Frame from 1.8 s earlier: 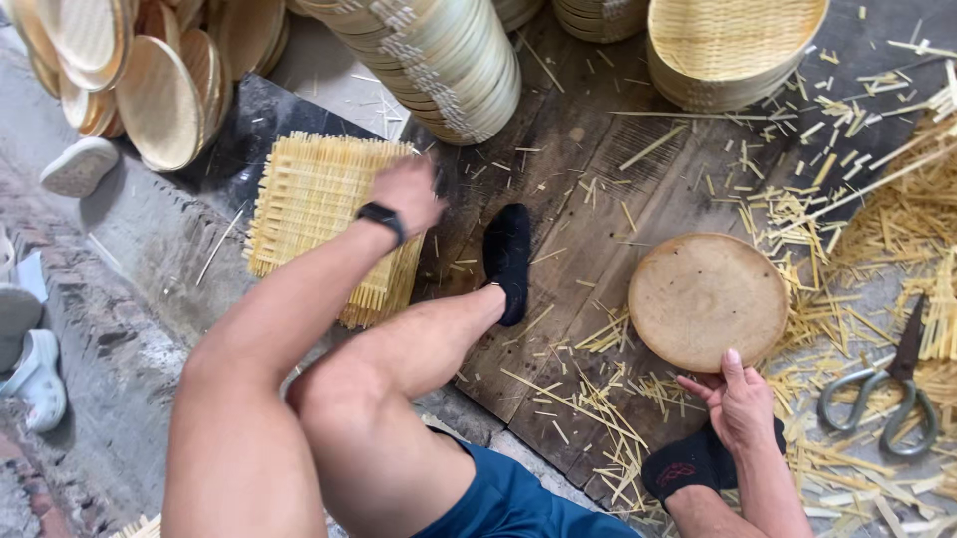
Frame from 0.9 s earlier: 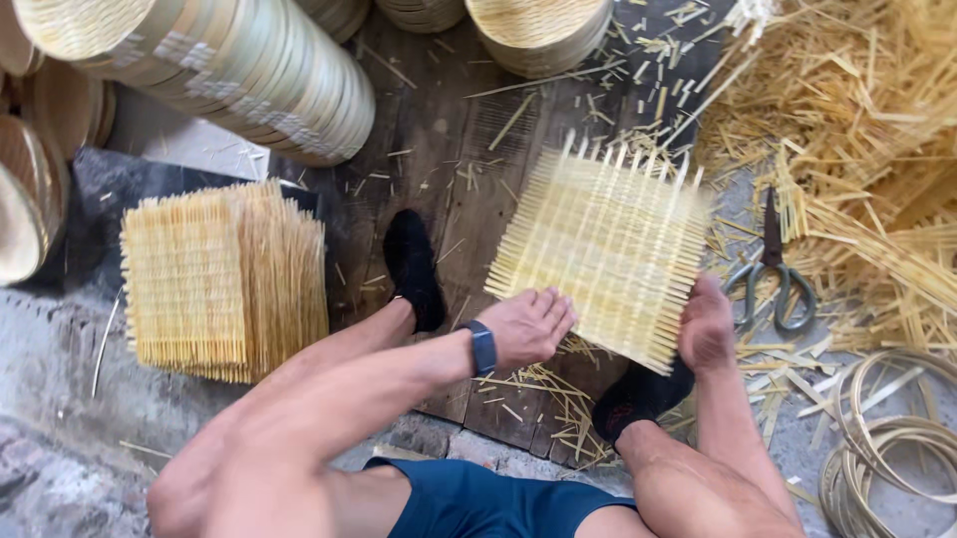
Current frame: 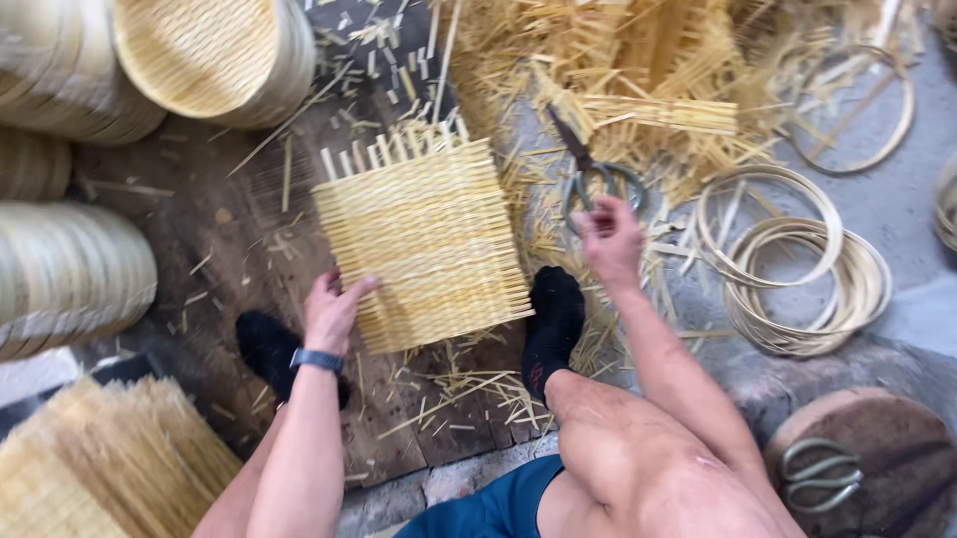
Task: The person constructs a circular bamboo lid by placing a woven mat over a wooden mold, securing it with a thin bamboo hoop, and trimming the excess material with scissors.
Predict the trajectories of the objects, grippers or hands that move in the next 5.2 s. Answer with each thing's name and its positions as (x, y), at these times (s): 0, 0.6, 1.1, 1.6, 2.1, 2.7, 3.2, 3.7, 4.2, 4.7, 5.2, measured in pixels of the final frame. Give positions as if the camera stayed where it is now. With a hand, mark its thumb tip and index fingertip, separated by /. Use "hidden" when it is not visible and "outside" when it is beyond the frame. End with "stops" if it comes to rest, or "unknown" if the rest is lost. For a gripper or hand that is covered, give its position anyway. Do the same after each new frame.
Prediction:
thin bamboo hoop: (769, 226) (773, 226) (573, 297) (488, 399) (376, 222) (386, 221) (433, 269) (402, 230) (420, 240) stops
left hand: (369, 280)/(346, 268) (315, 258)/(283, 251) (526, 311)/(523, 268) (355, 259)/(405, 326) (273, 248)/(304, 244) (261, 230)/(294, 270) (300, 242)/(324, 260) (292, 258)/(313, 276) (335, 264)/(332, 263) (359, 275)/(348, 272) (360, 267)/(350, 267)
right hand: (577, 220)/(595, 204) (754, 263)/(750, 254) (631, 281)/(633, 251) (411, 352)/(409, 336) (449, 194)/(444, 171) (483, 173)/(451, 191) (495, 195)/(468, 231) (486, 212)/(458, 231) (474, 225)/(474, 212) (482, 232)/(487, 217) (480, 227)/(484, 217)

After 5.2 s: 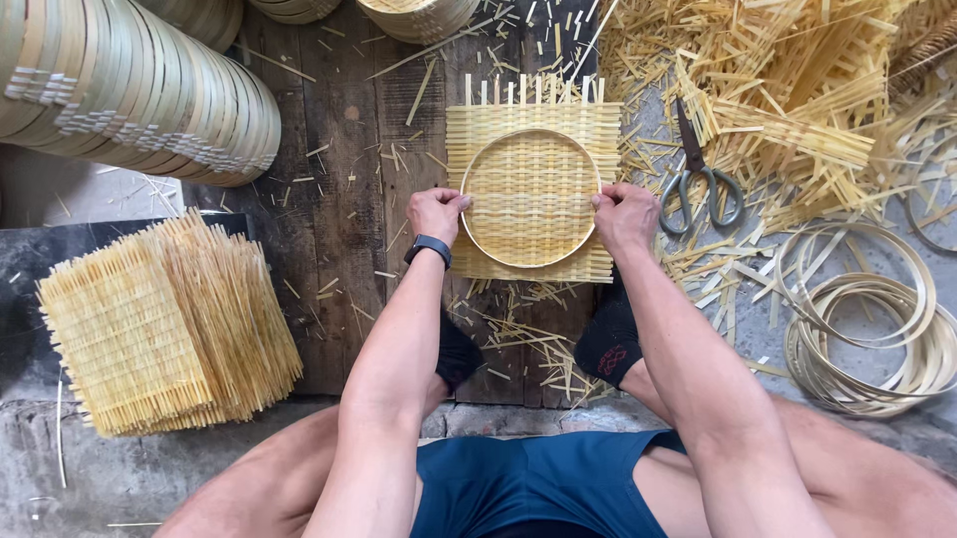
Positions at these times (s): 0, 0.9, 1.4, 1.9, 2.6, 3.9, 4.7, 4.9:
woven bamboo mat: (532, 190) (532, 190) (554, 165) (537, 170) (543, 191) (555, 176) (559, 190) (559, 193)
large metal scissors: (697, 169) (697, 169) (697, 169) (697, 169) (697, 169) (683, 244) (610, 206) (625, 209)
left hand: (466, 199)/(457, 195) (471, 204)/(460, 199) (534, 132)/(533, 123) (534, 120)/(529, 123) (546, 151)/(526, 133) (566, 224)/(530, 152) (578, 237)/(561, 172) (568, 245)/(565, 176)
right hand: (597, 197)/(603, 190) (598, 206)/(608, 199) (502, 265)/(507, 205) (545, 134)/(548, 110) (656, 126)/(653, 142) (665, 269)/(686, 264) (624, 220)/(650, 208) (642, 216)/(657, 209)

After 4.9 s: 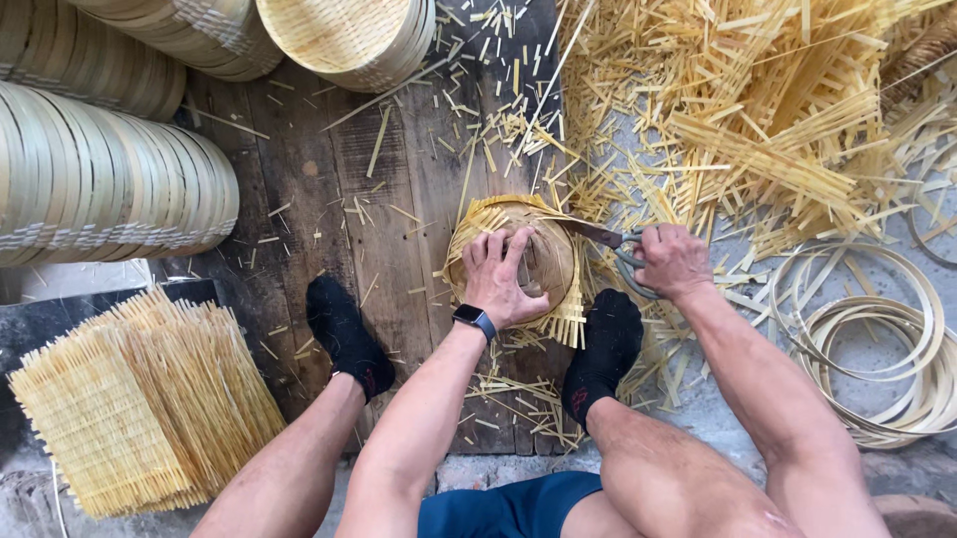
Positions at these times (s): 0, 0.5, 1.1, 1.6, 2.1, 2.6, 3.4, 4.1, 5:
large metal scissors: (616, 242) (611, 236) (590, 235) (593, 236) (603, 234) (606, 232) (600, 239) (583, 234) (589, 246)
left hand: (543, 299)/(531, 230) (546, 316)/(548, 250) (558, 275)/(511, 231) (551, 297)/(530, 230) (533, 311)/(549, 253) (546, 299)/(504, 234) (529, 308)/(538, 246) (558, 277)/(507, 230) (538, 318)/(547, 263)
right hand: (632, 251)/(650, 242) (621, 247)/(647, 232) (600, 251)/(633, 233) (616, 236)/(635, 226) (622, 237)/(643, 227) (637, 236)/(647, 226) (616, 244)/(636, 233) (600, 244)/(626, 223) (613, 249)/(633, 225)

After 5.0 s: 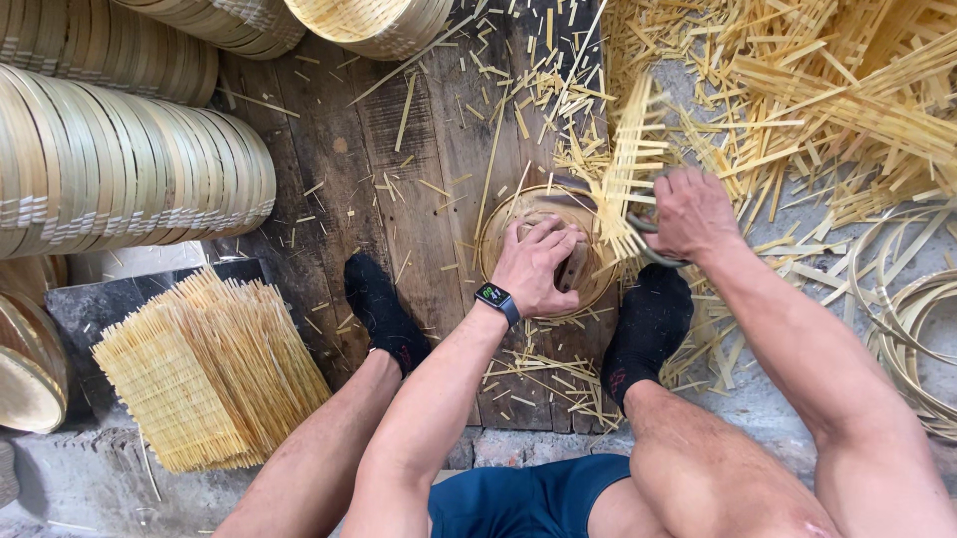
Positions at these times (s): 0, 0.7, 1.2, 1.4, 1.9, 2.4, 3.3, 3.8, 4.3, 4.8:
round wooden mold: (547, 251) (557, 257) (557, 257) (557, 257) (561, 265) (554, 230) (585, 242) (721, 202) (719, 199) (720, 191)
woven bamboo mat: (547, 251) (557, 256) (557, 256) (557, 256) (561, 265) (554, 230) (562, 213) (490, 228) (509, 183) outside
thin bamboo hoop: (547, 251) (551, 251) (562, 255) (559, 257) (561, 265) (554, 230) (562, 208) (490, 228) (509, 183) outside
large metal scissors: (628, 217) (744, 172) stops
left hand: (572, 295)/(581, 237) (544, 182)/(532, 182) (568, 188)/(560, 184) (507, 194)/(501, 189) (500, 249)/(492, 244) (528, 284)/(531, 277) (521, 230)/(523, 208) (446, 197)/(435, 212) (512, 255)/(521, 237) (368, 39)/(375, 10)
right hand: (654, 219)/(677, 193) (659, 222)/(679, 218) (612, 230)/(622, 230) (616, 249)/(632, 239) (620, 250)/(626, 244) (603, 256)/(603, 264) (613, 252)/(588, 234) (685, 224)/(754, 175) (682, 220)/(758, 173) (684, 216)/(759, 166)

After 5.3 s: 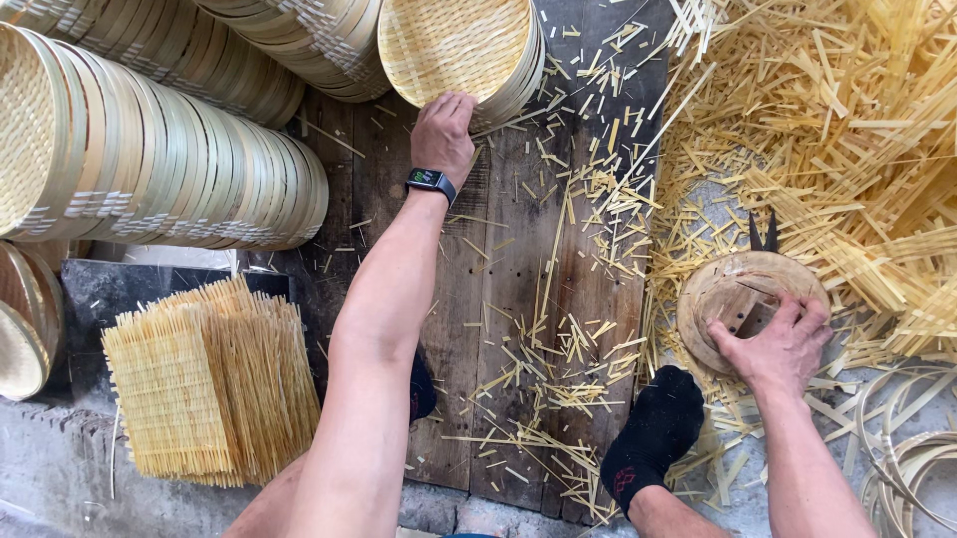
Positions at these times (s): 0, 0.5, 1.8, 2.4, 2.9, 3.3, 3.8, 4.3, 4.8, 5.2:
round wooden mold: (752, 311) (667, 317) (577, 310) hidden hidden hidden hidden hidden hidden hidden
woven bamboo mat: (455, 36) (476, 51) stops
thin bamboo hoop: (455, 36) (476, 51) stops
woven bamboo mat: (169, 389) (169, 389) (131, 433) (599, 335) (591, 318) (602, 298) (612, 297) (600, 309) stops
thin bamboo hoop: (924, 438) (924, 438) (924, 438) (924, 438) (924, 438) (924, 438) (924, 438) outside outside outside
left hand: (456, 115)/(473, 97) (591, 288)/(579, 267) (71, 460)/(79, 452) (555, 414)/(560, 377) (521, 323)/(512, 305) (574, 375)/(614, 320) (592, 383)/(627, 326) (643, 370)/(665, 319) (713, 528)/(704, 523) (563, 342)/(576, 422)
right hand: (712, 327)/(788, 295) (740, 330)/(703, 300) (628, 365)/(624, 358) (664, 355)/(669, 340) (657, 347)/(666, 341) (669, 331)/(680, 324) (925, 450)/outside outside outside (594, 474)/(599, 465)

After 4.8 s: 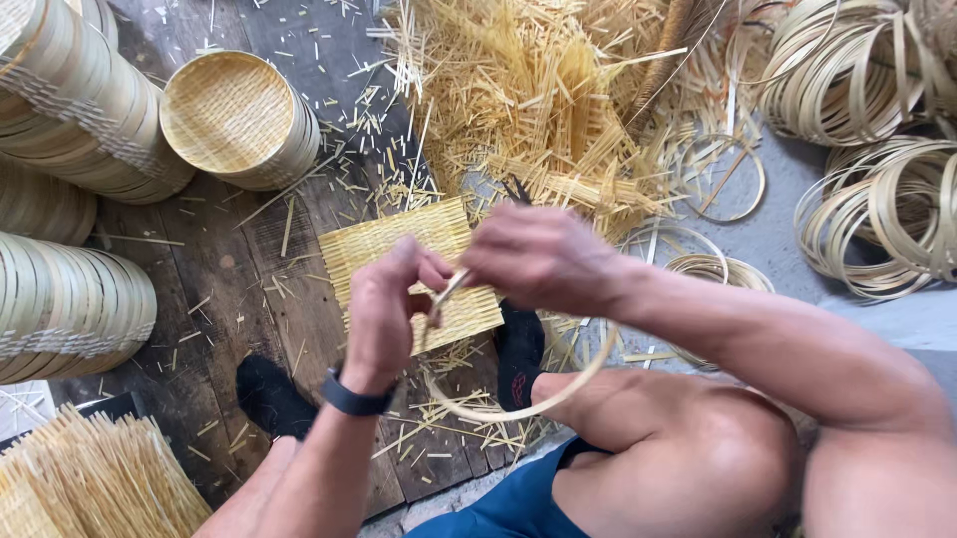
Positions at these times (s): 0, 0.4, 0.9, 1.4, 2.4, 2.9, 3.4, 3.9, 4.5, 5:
woven bamboo mat: (411, 273) (411, 273) (411, 273) (411, 273) (411, 273) (411, 273) (411, 273) (411, 273) (405, 274) (405, 292)
thin bamboo hoop: (519, 344) (481, 354) (419, 263) (423, 298) (412, 304) (411, 302) (411, 301) (413, 305) (415, 294) (413, 302)
left hand: (418, 243)/(442, 275) (340, 247)/(380, 304) (288, 269)/(319, 272) (325, 267)/(329, 297) (354, 328)/(343, 323) (357, 329)/(345, 325) (358, 328)/(344, 323) (360, 318)/(344, 309) (386, 240)/(384, 239) (382, 237)/(388, 244)
right hand: (470, 278)/(471, 258) (394, 313)/(392, 301) (495, 198)/(470, 220) (468, 226)/(468, 266) (460, 280)/(459, 265) (455, 275)/(458, 266) (457, 277)/(461, 268) (450, 286)/(454, 265) (402, 353)/(378, 309) (404, 240)/(406, 247)

